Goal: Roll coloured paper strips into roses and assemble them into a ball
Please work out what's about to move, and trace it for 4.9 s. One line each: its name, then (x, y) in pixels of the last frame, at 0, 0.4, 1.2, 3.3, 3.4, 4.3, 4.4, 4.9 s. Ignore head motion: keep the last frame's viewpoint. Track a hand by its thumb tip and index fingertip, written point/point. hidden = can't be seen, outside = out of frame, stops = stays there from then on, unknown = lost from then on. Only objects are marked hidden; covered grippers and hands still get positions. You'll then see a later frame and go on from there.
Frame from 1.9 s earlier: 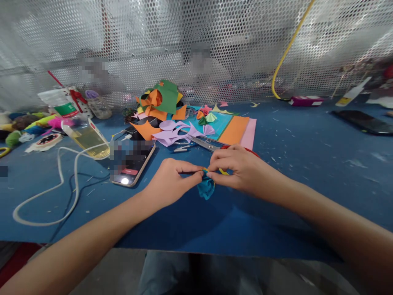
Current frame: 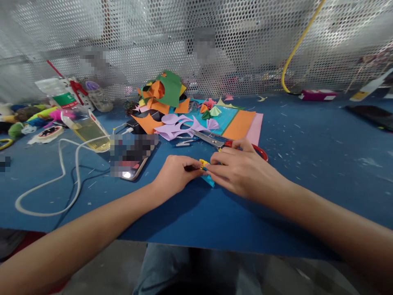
joined blue and yellow paper roses: (208, 175) (208, 175) (204, 148) (212, 142) (212, 142) (211, 153) (211, 154) (215, 156)
left hand: (205, 171)/(203, 172) (205, 173)/(206, 174) (203, 160)/(197, 154) unknown
right hand: (211, 169)/(212, 173) (207, 168)/(209, 173) (210, 155)/(195, 144) (219, 146)/(215, 138) (218, 147)/(215, 137) (218, 156)/(211, 143) (218, 156)/(211, 144) (220, 150)/(211, 143)

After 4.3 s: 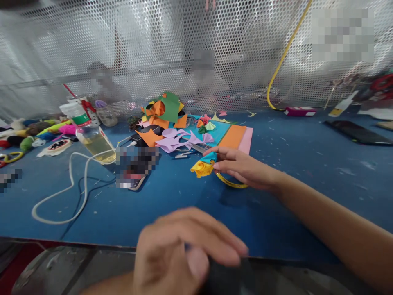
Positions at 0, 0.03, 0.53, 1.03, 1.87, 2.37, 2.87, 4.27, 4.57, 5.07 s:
joined blue and yellow paper roses: (205, 165) (205, 165) (209, 167) (209, 175) (206, 175) (206, 176) (207, 169) (199, 173) stops
pink paper rose: (206, 119) (206, 119) (206, 119) (206, 119) hidden hidden (193, 109) (191, 189) (192, 189) (190, 183)
right hand: (211, 167)/(205, 156) (211, 167)/(204, 157) (213, 162)/(206, 156) (209, 168)/(203, 163) (206, 168)/(199, 163) (206, 167)/(199, 162) (209, 160)/(203, 156) (203, 175)/(197, 164) (203, 170)/(199, 162) (202, 168)/(199, 160)

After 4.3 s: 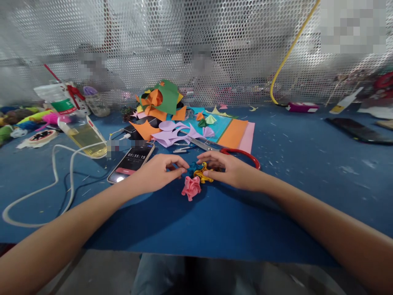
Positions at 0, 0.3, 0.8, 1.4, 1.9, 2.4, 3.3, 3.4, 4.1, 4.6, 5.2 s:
joined blue and yellow paper roses: (199, 170) (200, 170) (198, 168) (200, 157) (200, 156) (200, 156) (200, 159) (200, 159) (201, 158) stops
pink paper rose: (191, 188) (192, 188) (189, 180) (192, 171) (194, 170) stops
left hand: (186, 169)/(189, 171) (192, 186)/(188, 177) (193, 189)/(185, 178) (192, 179)/(185, 175) (193, 178)/(188, 175) (192, 174)/(187, 172) (192, 174)/(186, 172) (192, 175)/(186, 173) (194, 177)/(187, 173) (196, 176)/(187, 171) (194, 175)/(187, 169)
right hand: (204, 172)/(197, 160) (204, 167)/(199, 158) (204, 164)/(199, 156) (207, 158)/(203, 146) (209, 158)/(205, 147) (209, 159)/(204, 148) (207, 163)/(203, 153) (207, 164)/(203, 153) (210, 163)/(205, 151) (214, 163)/(205, 151) (212, 160)/(207, 147)

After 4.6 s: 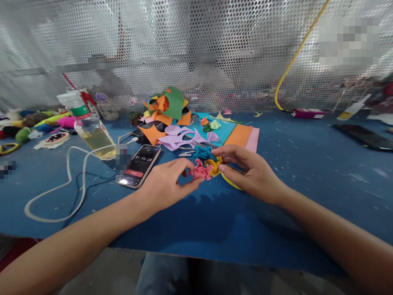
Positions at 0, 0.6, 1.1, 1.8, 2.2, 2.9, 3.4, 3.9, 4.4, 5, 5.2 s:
joined blue and yellow paper roses: (208, 160) (209, 160) (208, 160) (210, 159) (212, 160) (203, 168) (201, 174) (203, 186) (206, 193) (209, 196) (210, 197)
pink paper rose: (201, 170) (201, 170) (200, 169) (200, 168) (192, 183) (193, 190) stops
left hand: (202, 178)/(193, 173) (200, 178)/(193, 172) (198, 176)/(192, 167) (198, 175)/(192, 168) (200, 188)/(186, 184) (200, 173)/(193, 171) (196, 175)/(197, 175) (197, 181)/(204, 170) (200, 187)/(204, 170) (206, 185)/(212, 182) (205, 188)/(212, 182)
right hand: (219, 166)/(211, 155) (218, 164)/(213, 151) (216, 162)/(211, 151) (216, 159)/(212, 149) (217, 158)/(214, 149) (211, 170)/(205, 158) (209, 177)/(201, 166) (208, 178)/(208, 177) (212, 184)/(210, 189) (212, 181)/(217, 188) (209, 182)/(219, 191)

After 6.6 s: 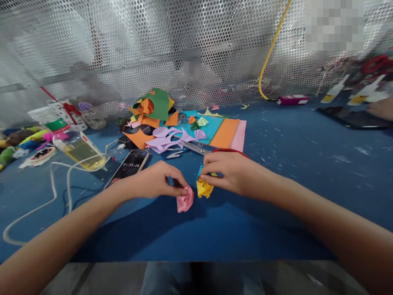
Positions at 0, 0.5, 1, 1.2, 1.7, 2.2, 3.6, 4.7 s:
joined blue and yellow paper roses: (204, 184) (204, 181) (198, 184) (198, 181) (191, 173) (191, 173) (194, 183) (188, 174)
pink paper rose: (185, 198) (194, 202) (197, 207) (196, 202) (190, 197) (189, 196) (198, 205) (189, 197)
left hand: (189, 194)/(191, 192) (191, 186)/(198, 191) (193, 199)/(200, 196) (193, 193)/(196, 192) (188, 180)/(189, 181) (187, 181)/(185, 176) (194, 192)/(198, 191) (189, 183)/(191, 187)
right hand: (201, 177)/(205, 183) (201, 177)/(204, 183) (197, 180)/(203, 189) (197, 177)/(205, 188) (191, 177)/(196, 187) (192, 181)/(197, 187) (197, 190)/(200, 197) (194, 185)/(192, 184)

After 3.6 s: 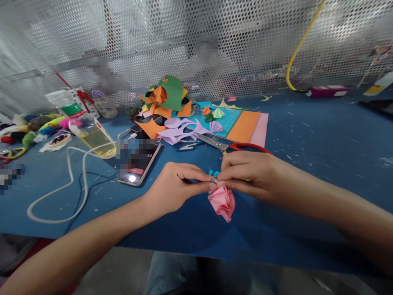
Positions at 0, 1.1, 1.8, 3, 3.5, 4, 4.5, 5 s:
joined blue and yellow paper roses: (214, 175) (207, 165) (206, 174) (205, 156) (210, 150) (211, 155) (211, 156) (211, 162)
pink paper rose: (222, 200) (210, 190) (215, 194) (213, 177) (217, 171) (218, 177) (213, 180) (211, 186)
left hand: (215, 186)/(220, 185) (208, 175)/(211, 180) (216, 182)/(208, 184) (209, 173)/(200, 169) (214, 188)/(202, 171) (210, 181)/(207, 174) (205, 172)/(201, 168) (208, 176)/(205, 168)
right hand: (220, 183)/(220, 191) (215, 178)/(212, 177) (213, 180)/(215, 187) (213, 166)/(200, 150) (216, 159)/(206, 157) (217, 161)/(206, 158) (218, 165)/(211, 163) (214, 169)/(207, 169)

